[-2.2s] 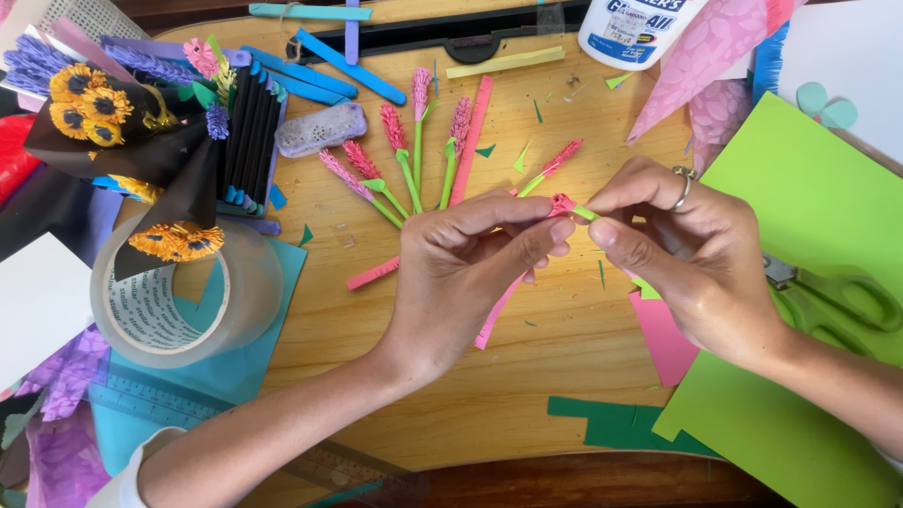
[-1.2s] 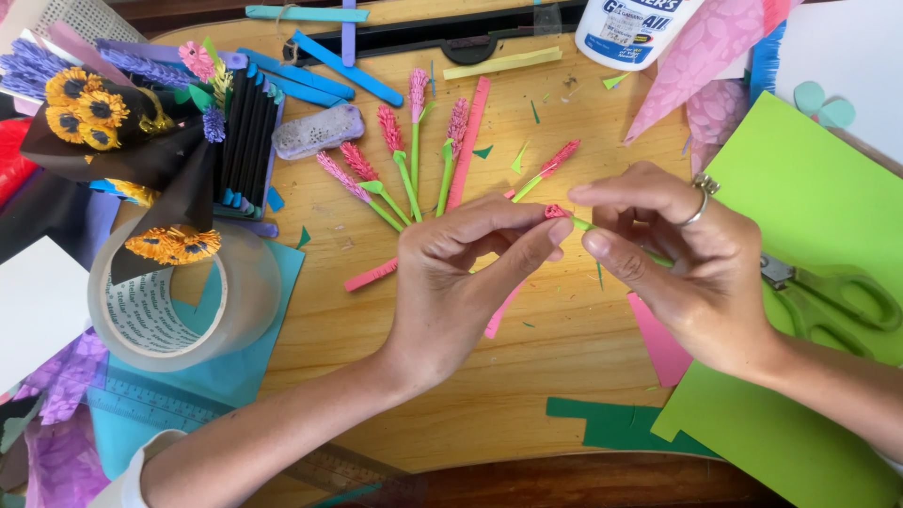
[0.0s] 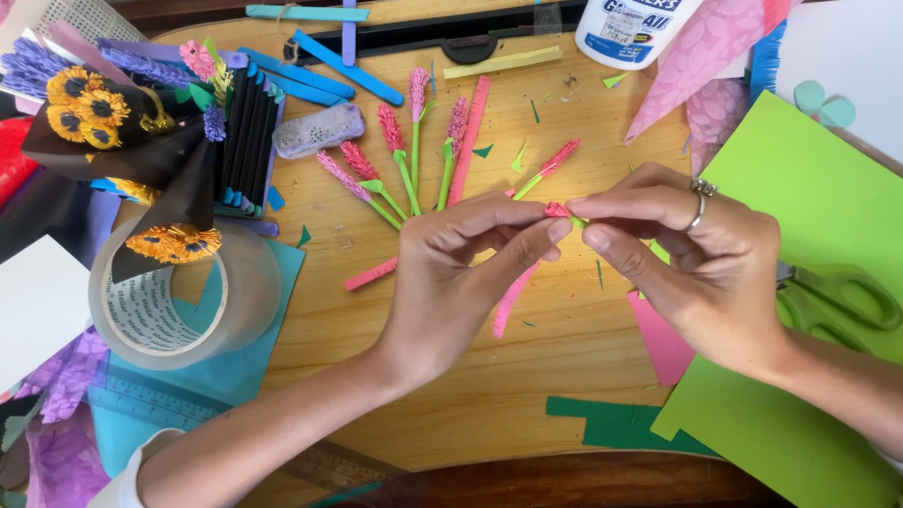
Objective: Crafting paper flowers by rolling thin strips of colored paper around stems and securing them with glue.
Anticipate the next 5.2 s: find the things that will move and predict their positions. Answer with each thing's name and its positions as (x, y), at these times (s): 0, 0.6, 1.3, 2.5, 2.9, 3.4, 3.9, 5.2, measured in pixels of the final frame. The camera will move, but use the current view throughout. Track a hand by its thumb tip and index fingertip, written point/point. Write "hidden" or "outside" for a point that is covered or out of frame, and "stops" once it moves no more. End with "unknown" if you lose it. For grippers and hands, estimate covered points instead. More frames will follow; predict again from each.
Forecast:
green rolled paper stem: (580, 223) (589, 216) (632, 241) (578, 219) (605, 231) (586, 209) (582, 216) (581, 219)
left hand: (560, 236)/(565, 224) (563, 240)/(568, 215) (566, 248)/(570, 222) (552, 228)/(559, 204) (555, 226)/(560, 213) (555, 229)/(550, 220) (557, 233)/(567, 198) (556, 228)/(559, 214)
right hand: (591, 239)/(579, 204) (599, 229)/(589, 201) (593, 233)/(591, 206) (591, 241)/(575, 229) (611, 214)/(578, 197) (599, 225)/(584, 206) (599, 229)/(578, 210) (589, 234)/(580, 195)

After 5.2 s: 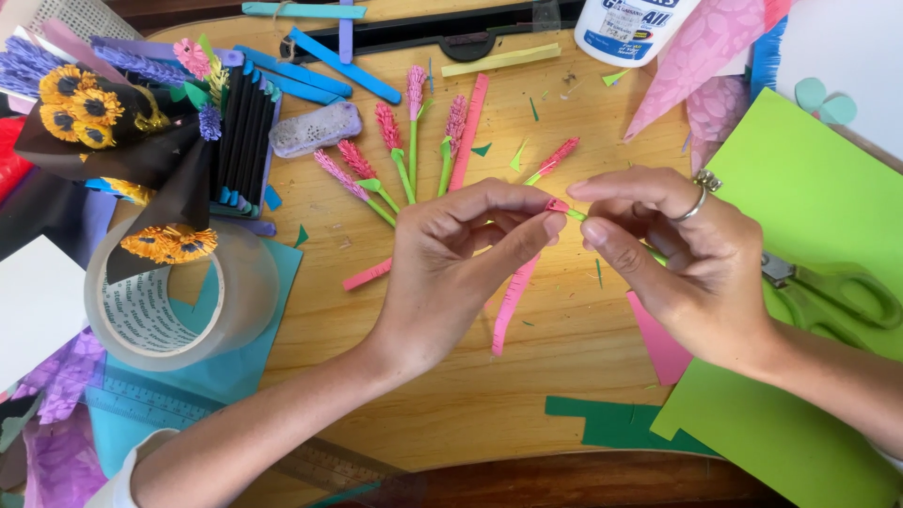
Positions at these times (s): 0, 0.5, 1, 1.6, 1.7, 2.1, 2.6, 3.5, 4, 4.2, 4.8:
green rolled paper stem: (581, 217) (579, 219) (578, 226) (585, 226) (641, 258) (641, 258) (590, 235) (581, 217) (624, 235) stops
left hand: (556, 227)/(560, 212) (554, 228)/(558, 216) (560, 233)/(562, 234) (566, 244)/(571, 225) (566, 246)/(571, 229) (570, 250)/(570, 231) (558, 244)/(564, 228) (558, 239)/(562, 212) (560, 240)/(563, 215) (561, 240)/(564, 216) (569, 246)/(567, 222)
right hand: (590, 233)/(580, 193) (590, 234)/(577, 198) (578, 234)/(580, 213) (581, 229)/(584, 212) (579, 230)/(584, 212) (580, 233)/(589, 216) (578, 247)/(587, 215) (589, 231)/(585, 207) (588, 231)/(589, 207) (585, 235)/(590, 210) (582, 238)/(591, 215)

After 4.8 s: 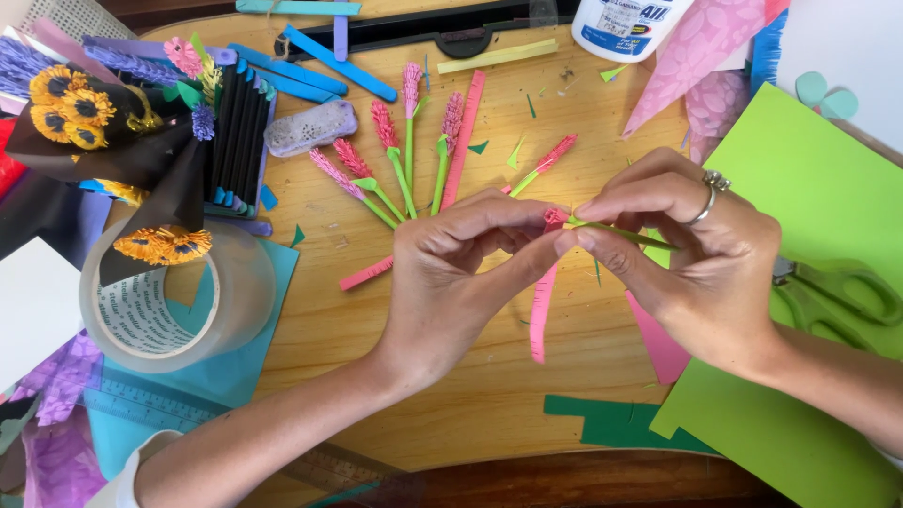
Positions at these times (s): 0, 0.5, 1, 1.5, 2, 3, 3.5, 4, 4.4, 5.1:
green rolled paper stem: (621, 233) (574, 215) (579, 211) (580, 215) (580, 220) (574, 225) (581, 209) (578, 210) (578, 214) (579, 218)
left hand: (565, 246)/(563, 222) (560, 240)/(559, 205) (562, 241)/(562, 212) (563, 242)/(561, 217) (564, 244)/(558, 223) (554, 235)/(555, 217) (553, 236)/(554, 195) (557, 238)/(558, 206) stops
right hand: (579, 237)/(587, 213) (587, 225)/(579, 229) (591, 217)/(588, 223) (588, 223)/(588, 214) (585, 231)/(587, 216) (577, 243)/(571, 232) (600, 219)/(584, 232) (598, 222)/(581, 225) (590, 229)/(581, 215) (583, 231)/(580, 217)

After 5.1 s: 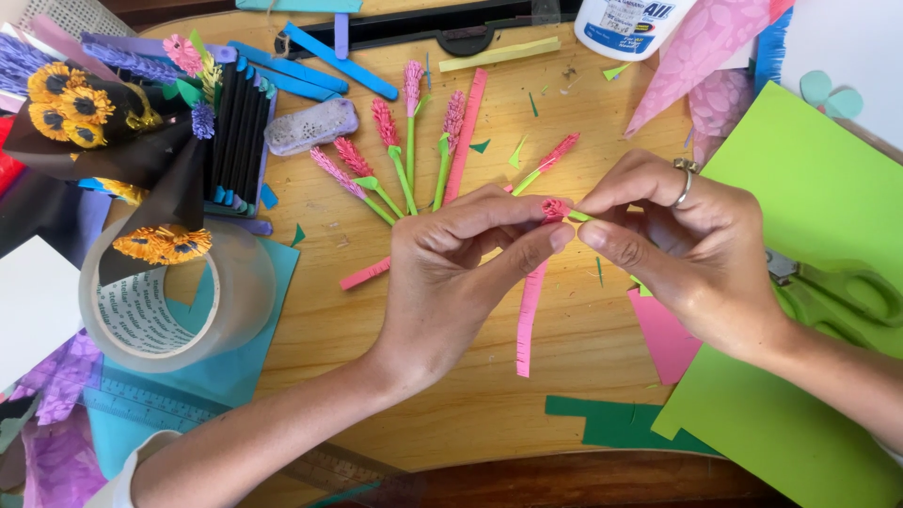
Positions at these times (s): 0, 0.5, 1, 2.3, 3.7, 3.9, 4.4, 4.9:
green rolled paper stem: (583, 217) (598, 226) (574, 218) (584, 209) (588, 223) (609, 228) (614, 238) (582, 222)
left hand: (563, 241)/(567, 207) (564, 242)/(567, 211) (554, 231)/(559, 208) (563, 245)/(564, 206) (562, 241)/(566, 221) (568, 245)/(572, 217) (567, 246)/(573, 227) (555, 232)/(564, 201)
right hand: (587, 230)/(584, 216) (581, 234)/(584, 215) (586, 236)/(569, 218) (596, 222)/(587, 207) (586, 235)/(589, 216) (587, 235)/(593, 213) (578, 246)/(590, 220) (596, 244)/(578, 224)

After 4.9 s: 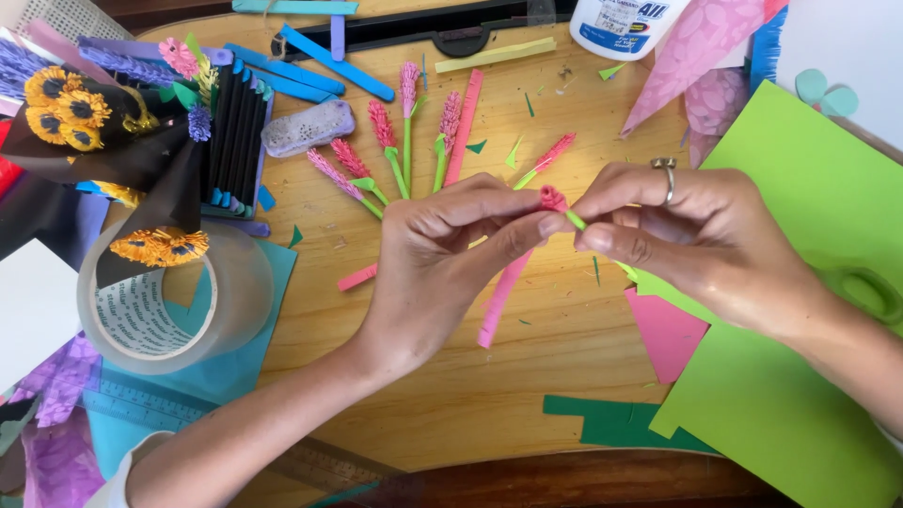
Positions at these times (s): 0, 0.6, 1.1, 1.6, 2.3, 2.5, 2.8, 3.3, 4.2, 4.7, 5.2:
pink fringed paper strip: (552, 200) (555, 198) (554, 201) (553, 206) (554, 219) (545, 207) (561, 203) (565, 199) (564, 219) (563, 221) (559, 204)
left hand: (549, 232)/(558, 200) (554, 233)/(557, 199) (556, 236)/(559, 206) (557, 241)/(561, 207) (561, 245)/(565, 222) (552, 240)/(553, 213) (555, 235)/(559, 187) (559, 243)/(563, 205) (568, 254)/(569, 217) (566, 255)/(567, 229) (555, 236)/(560, 213)
right hand: (592, 243)/(573, 223) (588, 239)/(573, 210) (590, 234)/(580, 208) (581, 239)/(579, 210) (570, 250)/(577, 227) (583, 251)/(566, 219) (590, 241)/(575, 225) (593, 234)/(583, 219) (576, 249)/(584, 228) (570, 253)/(583, 235) (579, 237)/(580, 218)

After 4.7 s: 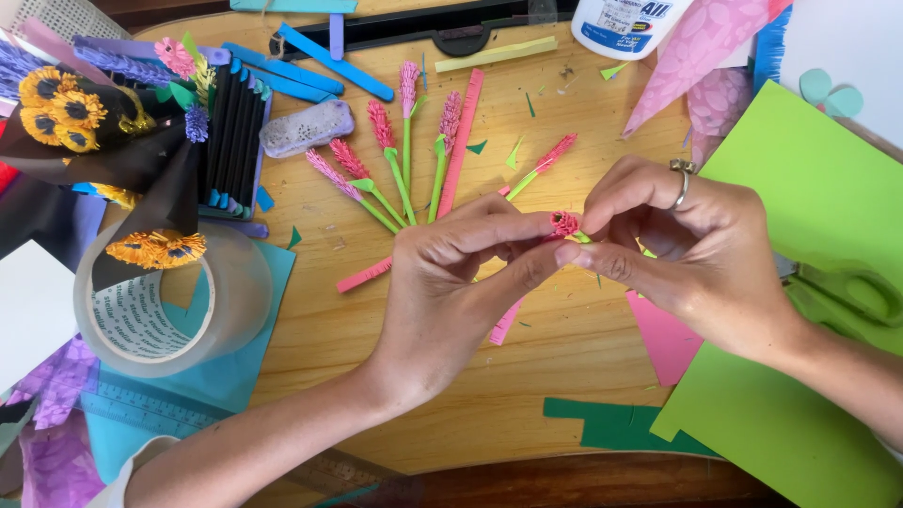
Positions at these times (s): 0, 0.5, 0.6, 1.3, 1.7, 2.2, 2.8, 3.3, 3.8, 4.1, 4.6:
pink fringed paper strip: (564, 224) (561, 208) (564, 201) (566, 197) (559, 204) (564, 206) (559, 206) (561, 213) (565, 219) (561, 229) (546, 192)
green rolled paper stem: (581, 237) (579, 224) (586, 225) (595, 208) (583, 227) (585, 220) (582, 225) (581, 225) (582, 234) (581, 252) (576, 245)
left hand: (568, 260)/(568, 233) (557, 240)/(561, 216) (556, 236)/(559, 217) (559, 240)/(558, 210) (553, 235)/(565, 221) (558, 236)/(561, 225) (552, 235)/(560, 223) (559, 245)/(568, 225) (560, 252)/(567, 235) (571, 255)/(566, 252) (544, 229)/(551, 208)
right hand: (571, 257)/(584, 239) (580, 240)/(581, 221) (586, 237)/(580, 220) (594, 230)/(588, 182) (587, 242)/(568, 195) (590, 242)/(578, 201) (591, 240)/(571, 194) (582, 248)/(578, 199) (573, 253)/(578, 206) (566, 271)/(582, 212) (589, 252)/(565, 221)

